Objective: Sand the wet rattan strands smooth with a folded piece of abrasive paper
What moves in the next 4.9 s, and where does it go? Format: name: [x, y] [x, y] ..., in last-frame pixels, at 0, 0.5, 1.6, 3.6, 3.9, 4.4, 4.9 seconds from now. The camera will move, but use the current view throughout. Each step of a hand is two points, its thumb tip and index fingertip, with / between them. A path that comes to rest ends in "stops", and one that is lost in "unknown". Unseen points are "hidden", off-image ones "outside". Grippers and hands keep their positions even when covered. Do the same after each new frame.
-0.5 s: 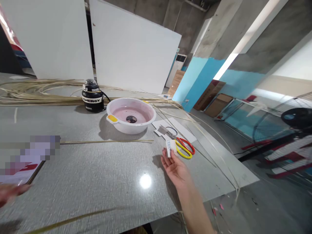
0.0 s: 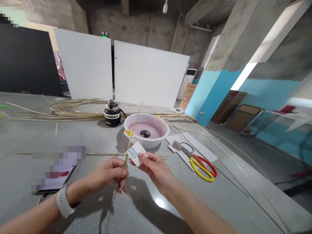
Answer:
folded white abrasive paper with blue lettering: [136, 154] [130, 150] [154, 141] [169, 136] [143, 151] [147, 148] [137, 157]
long greenish rattan strand: [126, 162] [127, 171] [134, 166] [161, 169] [140, 171] [137, 169] [135, 169]
left hand: [130, 173]/[122, 181] [128, 182]/[121, 187] [135, 170]/[132, 180] [124, 179]/[135, 189] [141, 176]/[144, 189] [137, 174]/[136, 188] [135, 171]/[135, 184]
right hand: [140, 154]/[135, 155] [133, 151]/[129, 151] [155, 143]/[154, 145] [171, 138]/[169, 137] [147, 149]/[143, 150] [151, 148]/[150, 150] [143, 153]/[142, 156]

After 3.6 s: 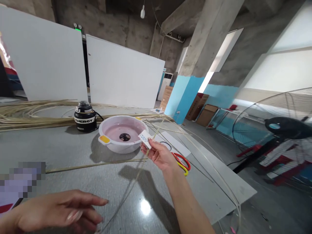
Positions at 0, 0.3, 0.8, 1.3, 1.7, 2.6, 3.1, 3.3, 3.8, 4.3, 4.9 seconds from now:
folded white abrasive paper with blue lettering: [145, 138] [117, 158] [123, 153] [110, 167] [167, 133] [130, 149] [109, 169] [145, 141] [130, 148] [104, 174] [102, 173]
long greenish rattan strand: [138, 174] [114, 182] [110, 180] [108, 181] [109, 173] [111, 180] [108, 182] [111, 184] [97, 167] [99, 187] [99, 189]
left hand: [91, 199]/[108, 204] [114, 188]/[119, 201] [109, 187]/[109, 202] [108, 183]/[109, 198] [105, 182]/[105, 198] [112, 185]/[111, 199] [109, 185]/[110, 198] [110, 188]/[109, 205] [100, 171]/[104, 180] [110, 183]/[109, 194] [110, 183]/[106, 201]
right hand: [147, 140]/[146, 139] [121, 155]/[118, 157] [127, 153]/[126, 155] [117, 160]/[117, 163] [164, 135]/[165, 134] [132, 149]/[132, 149] [117, 162]/[117, 163] [142, 142]/[144, 142] [133, 146]/[131, 146] [108, 169]/[104, 174] [105, 174]/[102, 172]

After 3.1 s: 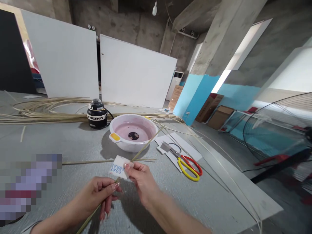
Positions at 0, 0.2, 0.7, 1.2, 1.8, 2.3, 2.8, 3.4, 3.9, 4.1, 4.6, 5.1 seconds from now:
folded white abrasive paper with blue lettering: [120, 168] [155, 141] [140, 148] [116, 172] [113, 171] [168, 135] [112, 175] [169, 137] [114, 173] [123, 166] [180, 136] [117, 172]
long greenish rattan strand: [118, 180] [122, 182] [109, 164] [111, 185] [111, 186] [118, 182] [112, 186] [115, 182] [112, 186] [117, 181] [117, 176] [112, 184]
left hand: [119, 183]/[120, 196] [121, 186]/[119, 203] [112, 168]/[115, 177] [121, 181]/[119, 192] [121, 181]/[116, 198] [119, 183]/[119, 197] [121, 183]/[116, 197] [117, 182]/[117, 196] [120, 181]/[117, 194] [120, 182]/[119, 196] [118, 180]/[119, 192] [119, 180]/[118, 190]
right hand: [128, 161]/[128, 162] [152, 143]/[154, 143] [144, 146]/[141, 146] [119, 168]/[115, 172] [116, 172]/[113, 169] [166, 137]/[168, 138] [116, 172]/[115, 174] [169, 139]/[172, 139] [117, 170]/[118, 169] [129, 160]/[131, 160] [174, 138]/[177, 138] [119, 169]/[119, 168]

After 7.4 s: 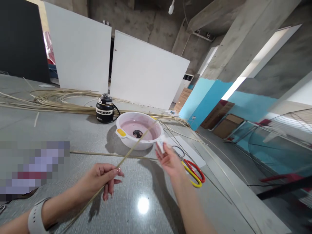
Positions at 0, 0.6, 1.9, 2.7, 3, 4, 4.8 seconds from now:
folded white abrasive paper with blue lettering: [162, 143] [131, 161] [141, 154] [131, 159] [138, 155] [135, 157] [178, 143]
long greenish rattan strand: [119, 165] [121, 174] [122, 174] [122, 172] [123, 175] [121, 168] [123, 184]
left hand: [122, 169]/[122, 179] [127, 178]/[123, 192] [126, 178]/[123, 191] [126, 173]/[121, 186] [126, 180]/[122, 193] [126, 173]/[121, 186] [124, 187]/[118, 202]
right hand: [163, 144]/[164, 143] [138, 155]/[141, 157] [142, 153]/[145, 151] [131, 160]/[130, 158] [141, 152]/[143, 152] [141, 152]/[135, 154] [179, 145]/[183, 144]

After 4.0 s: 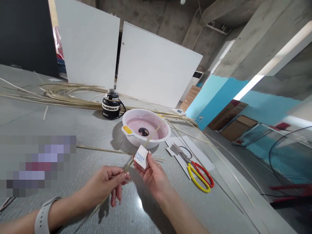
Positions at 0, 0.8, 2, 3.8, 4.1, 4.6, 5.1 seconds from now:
folded white abrasive paper with blue lettering: [141, 157] [187, 144] [158, 145] hidden [142, 160] [127, 159] [133, 147]
long greenish rattan strand: [127, 167] [128, 184] [120, 173] [112, 162] [118, 162] [116, 169] [121, 159]
left hand: [132, 173]/[126, 186] [130, 188]/[123, 202] [122, 176]/[118, 187] [120, 161]/[119, 169] [124, 164]/[120, 173] [127, 170]/[126, 178] [123, 162]/[121, 172]
right hand: [148, 152]/[142, 153] [188, 146]/[192, 145] [162, 140]/[163, 141] unknown

